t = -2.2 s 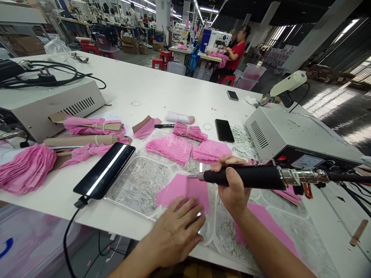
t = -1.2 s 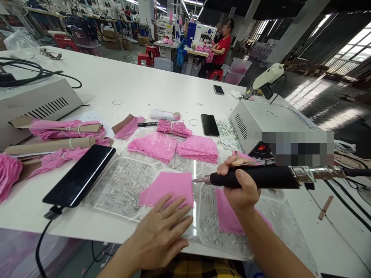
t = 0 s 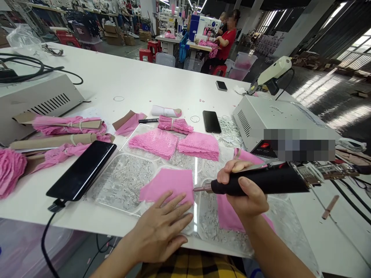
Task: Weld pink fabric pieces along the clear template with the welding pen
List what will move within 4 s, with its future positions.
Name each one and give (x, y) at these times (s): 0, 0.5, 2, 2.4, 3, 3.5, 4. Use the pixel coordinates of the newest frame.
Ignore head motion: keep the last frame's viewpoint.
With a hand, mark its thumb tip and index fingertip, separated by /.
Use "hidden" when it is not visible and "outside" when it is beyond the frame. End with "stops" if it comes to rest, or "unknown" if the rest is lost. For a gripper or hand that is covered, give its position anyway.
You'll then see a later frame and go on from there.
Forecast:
black welding pen: (270, 181) (281, 180) outside outside outside (322, 190) (313, 188)
left hand: (185, 233)/(194, 218) (181, 231)/(194, 218) (246, 227)/(250, 210) (248, 227)/(251, 211) (252, 233)/(250, 211) (251, 234)/(247, 210) (252, 234)/(247, 211)
right hand: (239, 178)/(235, 172) (251, 175)/(245, 170) (353, 201)/(344, 192) (344, 199)/(336, 191) (342, 194)/(335, 187) (286, 179)/(281, 175) (279, 179)/(276, 175)

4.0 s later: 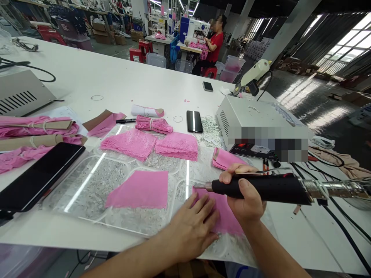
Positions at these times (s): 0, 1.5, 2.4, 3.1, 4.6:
black welding pen: (268, 188) (274, 202) (279, 205) (299, 201) (313, 204)
left hand: (222, 237)/(219, 213) (197, 246)/(203, 233) (196, 246)/(204, 233) (197, 222)/(204, 202) (196, 221)/(204, 201)
right hand: (241, 179)/(239, 176) (245, 192)/(242, 186) (248, 201)/(242, 196) (266, 188)/(263, 184) (280, 191)/(277, 187)

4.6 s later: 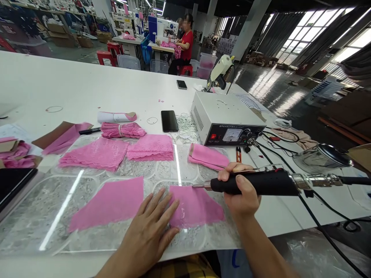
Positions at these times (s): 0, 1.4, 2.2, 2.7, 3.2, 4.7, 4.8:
black welding pen: (262, 183) (286, 198) (303, 211) (329, 228) (322, 226) hidden hidden
pink two-layer fabric panel: (194, 206) (194, 206) (194, 206) (194, 206) (194, 206) (138, 204) (128, 206)
left hand: (174, 223)/(180, 201) (174, 222)/(180, 200) (173, 223)/(179, 201) (174, 222)/(181, 200) (174, 223)/(181, 200) (118, 186)/(124, 186) (101, 198)/(106, 200)
right hand: (238, 177)/(236, 174) (269, 189)/(267, 186) (283, 199)/(280, 195) (305, 216)/(300, 208) (300, 212)/(293, 206) unknown

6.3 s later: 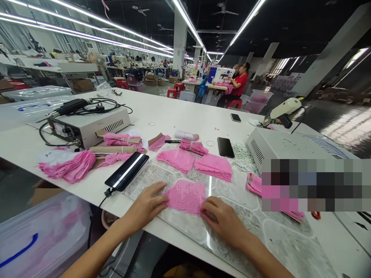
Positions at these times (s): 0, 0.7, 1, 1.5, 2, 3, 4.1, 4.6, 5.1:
pink two-layer fabric panel: (185, 198) (185, 146) (175, 159) hidden hidden hidden hidden hidden hidden
pink two-layer fabric panel: (185, 195) (185, 144) (176, 156) stops
pink lace piece: hidden hidden hidden (208, 163) (207, 162) (207, 188) (207, 218) (206, 212) (206, 212)
pink lace piece: hidden hidden hidden (211, 161) (212, 160) (212, 185) (207, 189) (209, 176) (278, 225)
left hand: (165, 204)/(169, 201) (172, 139)/(174, 134) (167, 151)/(168, 147) (207, 160)/(208, 155) unknown
right hand: (205, 213)/(201, 214) (195, 150)/(194, 152) (191, 165)/(189, 165) (223, 169)/(219, 167) (223, 164)/(220, 163) (222, 193)/(219, 195) (213, 199)/(210, 205) (206, 172)/(207, 175) (312, 230)/(307, 235)

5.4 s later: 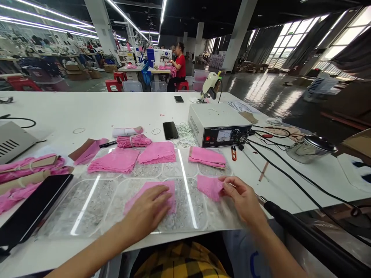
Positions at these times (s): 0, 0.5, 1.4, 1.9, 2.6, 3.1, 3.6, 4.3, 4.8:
pink lace piece: (210, 186) (210, 183) (210, 208) (214, 204) (210, 204) stops
left hand: (168, 207)/(173, 196) (188, 182)/(193, 183) (176, 208)/(185, 197) (193, 209)/(196, 196) (193, 165)/(194, 166) (198, 156)/(197, 152) (205, 155)/(204, 150) (202, 155)/(200, 152) (211, 158)/(207, 153)
right hand: (223, 181)/(224, 187) (227, 179)/(228, 185) (214, 197)/(210, 192) (220, 188)/(214, 186) (217, 158)/(214, 158) (214, 158)/(213, 162) (215, 156)/(215, 161) (217, 155)/(217, 160) (217, 152)/(216, 157)

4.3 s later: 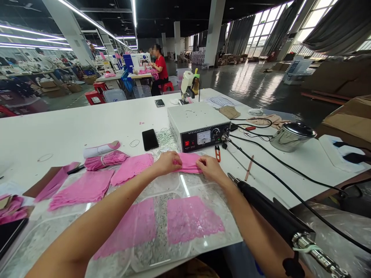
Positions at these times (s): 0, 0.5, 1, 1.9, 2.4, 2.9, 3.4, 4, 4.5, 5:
plain pink fabric piece: (190, 161) (193, 161) (189, 164) (186, 214) (187, 214) (182, 214) (121, 236) (135, 228) (125, 234) (130, 225)
plain pink fabric piece: hidden (193, 162) (190, 164) (192, 212) (195, 215) (199, 219) stops
left hand: (183, 164)/(182, 160) (192, 166)/(188, 161) (178, 161)/(180, 163) (176, 227)/(177, 233) (175, 223)/(175, 233) (171, 220)/(175, 224) (118, 204)/(132, 212) (120, 232)/(130, 211) (105, 244)/(119, 229) (135, 247)/(149, 239)
right hand: (198, 162)/(199, 167) (197, 159)/(197, 164) (198, 162)/(199, 167) (204, 223)/(205, 231) (200, 230)/(197, 226) (194, 201)/(189, 203) (125, 219)/(110, 224) (157, 203)/(157, 207) (150, 208)/(146, 207) (196, 203)/(192, 204)

